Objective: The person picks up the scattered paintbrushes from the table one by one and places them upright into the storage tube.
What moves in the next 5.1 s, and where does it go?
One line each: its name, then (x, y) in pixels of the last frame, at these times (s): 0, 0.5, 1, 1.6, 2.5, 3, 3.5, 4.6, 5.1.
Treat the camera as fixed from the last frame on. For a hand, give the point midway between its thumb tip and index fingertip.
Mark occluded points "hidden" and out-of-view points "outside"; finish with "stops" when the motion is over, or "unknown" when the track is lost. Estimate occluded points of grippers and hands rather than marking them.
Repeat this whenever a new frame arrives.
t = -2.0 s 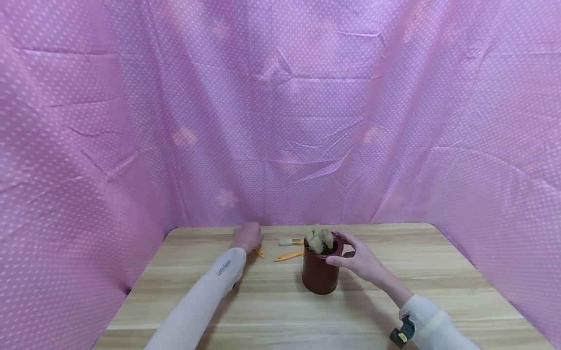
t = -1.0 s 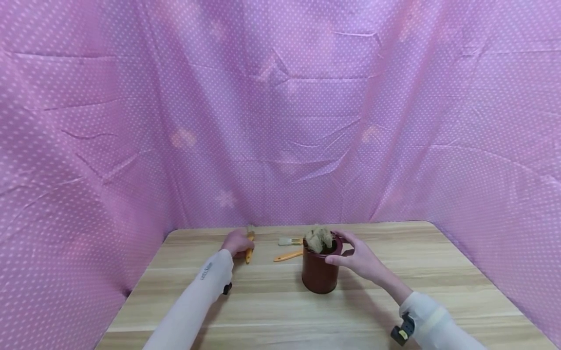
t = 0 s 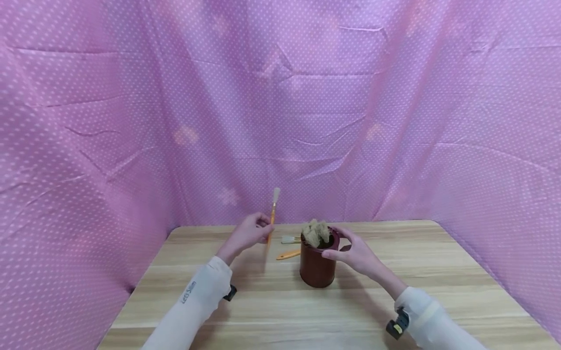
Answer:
orange-handled paintbrush: (273, 216) (308, 210) (317, 213) (323, 234) hidden hidden hidden hidden hidden
orange-handled paintbrush: (293, 254) (293, 254) (293, 254) (293, 254) (293, 254) (310, 250) (310, 249) (311, 242) (333, 230)
brown storage tube with handle: (318, 261) (318, 262) (317, 261) (316, 260) (342, 259) (359, 258) stops
left hand: (269, 226) (307, 221) (317, 222) (311, 215) (294, 240) (290, 255) (294, 253) (300, 246) (323, 238)
right hand: (323, 239) (321, 239) (321, 238) (321, 237) (348, 237) (364, 237) stops

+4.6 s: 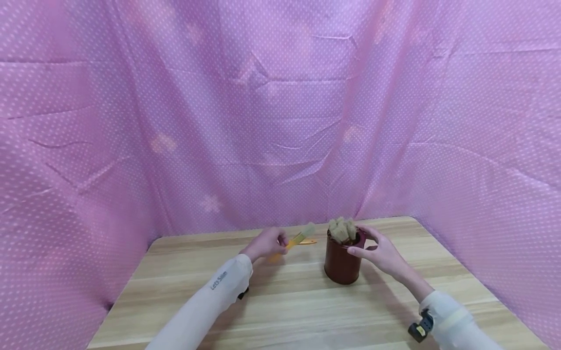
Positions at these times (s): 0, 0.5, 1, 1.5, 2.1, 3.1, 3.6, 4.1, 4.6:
orange-handled paintbrush: (292, 243) (311, 229) (339, 209) (356, 195) (356, 204) (354, 226) hidden hidden hidden
orange-handled paintbrush: (303, 243) (303, 243) (303, 243) (303, 243) (303, 243) (303, 243) (303, 243) (294, 242) (279, 238)
left hand: (283, 248) (305, 238) (333, 221) (349, 203) (347, 211) (324, 213) (310, 231) (301, 245) (292, 252)

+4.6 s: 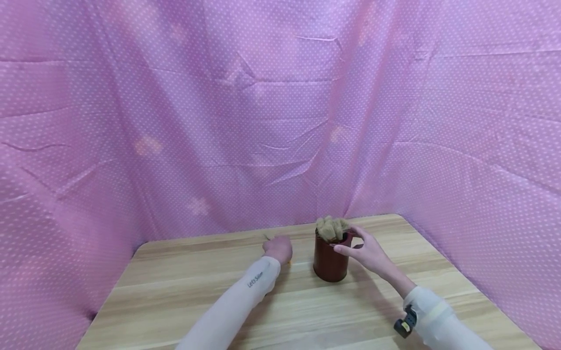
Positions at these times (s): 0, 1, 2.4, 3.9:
orange-handled paintbrush: (268, 238) (267, 251) (302, 214) hidden
brown storage tube with handle: (331, 256) (324, 252) (317, 253) hidden
left hand: (283, 253) (262, 253) (308, 219) unknown
right hand: (336, 236) (327, 235) (321, 238) unknown

